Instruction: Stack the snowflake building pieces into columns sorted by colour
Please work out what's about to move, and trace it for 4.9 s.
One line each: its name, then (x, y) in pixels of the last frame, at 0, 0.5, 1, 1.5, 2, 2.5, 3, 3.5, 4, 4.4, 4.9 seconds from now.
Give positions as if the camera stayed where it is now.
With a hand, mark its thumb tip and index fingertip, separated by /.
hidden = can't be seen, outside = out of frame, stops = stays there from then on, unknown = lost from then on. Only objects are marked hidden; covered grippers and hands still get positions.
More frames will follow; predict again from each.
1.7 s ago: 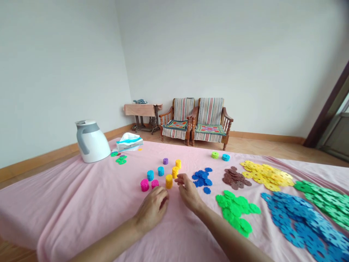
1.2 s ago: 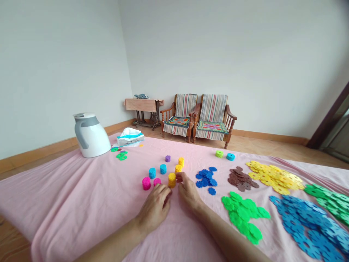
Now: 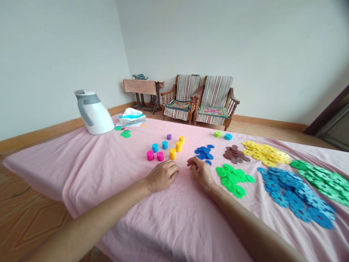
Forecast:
pile of dark blue snowflake pieces: (204, 153) (204, 153) (204, 153) (204, 153) (202, 152) (199, 158) (196, 168) stops
dark blue snowflake piece: hidden hidden hidden hidden hidden hidden (212, 160) (206, 162) (203, 153) (193, 145) (193, 146)
left hand: (176, 172)/(179, 176) (182, 176)/(186, 180) (192, 171)/(195, 174) (190, 172)/(194, 174) (190, 171)/(195, 173) (186, 165)/(195, 159) (189, 166)/(195, 161) (190, 168)/(195, 169) (187, 167)/(194, 169) stops
right hand: (194, 168)/(188, 165) (197, 165)/(191, 161) (211, 154)/(205, 151) (213, 148)/(208, 142) (207, 147)/(206, 143) (196, 164)/(192, 154) (218, 157)/(211, 155) (209, 167)/(205, 163) (204, 155)/(203, 154) (194, 148)/(193, 147) (195, 148)/(194, 146)

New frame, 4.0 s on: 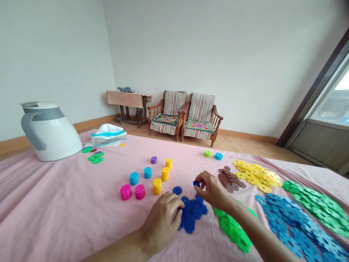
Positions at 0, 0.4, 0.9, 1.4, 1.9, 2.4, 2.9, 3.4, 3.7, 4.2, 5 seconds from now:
dark blue snowflake piece: (196, 184) (184, 172) (184, 172) (184, 173) (183, 173) (183, 173) (183, 173) hidden hidden hidden hidden
dark blue snowflake piece: (177, 190) (177, 190) (177, 190) (177, 190) (177, 190) (178, 189) (186, 171) (184, 172) stops
left hand: (178, 210)/(186, 212) (178, 210)/(185, 213) (177, 210)/(184, 213) (172, 212)/(181, 215) (166, 214)/(173, 221) stops
right hand: (197, 187)/(196, 185) (185, 175)/(184, 173) (186, 174)/(184, 172) (186, 175)/(183, 172) (180, 197)/(173, 188) (181, 193)/(177, 189) (187, 173)/(187, 171) (185, 175)/(183, 174) (186, 175)/(184, 172) (182, 194)/(177, 190) (183, 196)/(178, 192)

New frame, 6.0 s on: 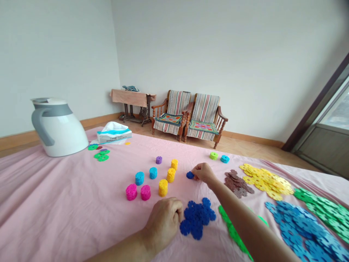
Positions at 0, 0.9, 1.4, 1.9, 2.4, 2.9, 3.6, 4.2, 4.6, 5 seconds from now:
dark blue snowflake piece: hidden hidden hidden hidden (206, 201) (209, 201) (201, 204) (195, 181) (193, 172) (191, 172)
left hand: (171, 220)/(182, 226) (172, 218)/(180, 225) (171, 218)/(180, 226) (171, 218)/(181, 226) (172, 217)/(182, 220) (173, 214)/(183, 219) (198, 218)/(203, 200) (197, 187)/(199, 181) (196, 175)/(193, 174) (193, 173)/(190, 169)
right hand: (193, 173)/(193, 174) (181, 176)/(174, 172) (180, 177)/(172, 169) (180, 177)/(171, 170) (212, 191)/(205, 188) (216, 206)/(207, 202) (206, 204)/(207, 200) (216, 183)/(216, 186) (217, 186)/(214, 188) (216, 187)/(214, 188)

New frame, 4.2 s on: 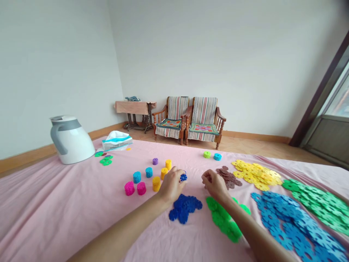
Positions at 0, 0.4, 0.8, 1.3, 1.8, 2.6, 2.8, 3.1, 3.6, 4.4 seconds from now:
dark blue snowflake piece: (183, 177) (185, 170) (183, 170) (184, 171) (183, 171) (183, 171) hidden hidden hidden hidden
dark blue snowflake piece: hidden hidden hidden hidden hidden (178, 194) (181, 173) stops
left hand: (185, 181)/(187, 177) (187, 173)/(185, 172) (186, 171)/(183, 168) (187, 171)/(184, 168) (184, 191)/(186, 191) (176, 197)/(182, 194) (178, 177)/(184, 175) (183, 172)/(184, 172) (184, 171)/(183, 171) (169, 201)/(175, 204)
right hand: (203, 177)/(203, 180) (205, 181)/(203, 182) (205, 181)/(202, 183) (204, 182)/(202, 183) (204, 182)/(202, 183) (204, 183)/(202, 184) (204, 183)/(202, 184) (204, 183)/(202, 184) (204, 183)/(202, 184) (192, 211)/(186, 201)

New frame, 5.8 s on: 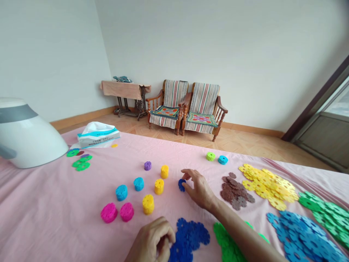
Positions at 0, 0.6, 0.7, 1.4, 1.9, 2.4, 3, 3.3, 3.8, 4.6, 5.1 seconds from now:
dark blue snowflake piece: hidden (183, 190) (183, 190) (186, 194) (186, 194) (186, 194) (186, 196) (184, 199) (177, 219) (187, 186) (183, 182)
left hand: (163, 243)/(173, 249) (162, 242)/(172, 249) (162, 242)/(172, 248) (161, 245)/(173, 248) (161, 244)/(173, 247) (161, 244)/(172, 247) (163, 243)/(173, 248) (165, 238)/(173, 243) (174, 220)/(173, 223) (174, 220)/(168, 231) (175, 223)/(169, 237)
right hand: (185, 183)/(182, 173) (180, 193)/(184, 189) (181, 192)/(184, 189) (191, 181)/(183, 173) (191, 180)/(181, 171) (191, 189)/(189, 186) (188, 200)/(187, 197) (188, 204)/(184, 199) (183, 216)/(181, 215) (187, 194)/(186, 186) (184, 185)/(183, 179)

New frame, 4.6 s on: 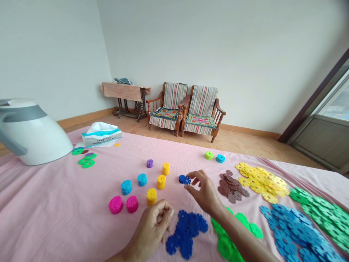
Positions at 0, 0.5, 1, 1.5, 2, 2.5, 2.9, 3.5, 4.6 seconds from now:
dark blue snowflake piece: hidden hidden hidden hidden hidden (192, 219) (194, 219) (187, 175) (183, 177)
right hand: (187, 188)/(186, 181) (185, 181)/(183, 175) (184, 181)/(183, 176) (190, 181)/(188, 178) (202, 236)/(192, 223) (199, 236)/(186, 218) (200, 236)/(189, 220) (186, 179)/(186, 174) (184, 182)/(182, 175)

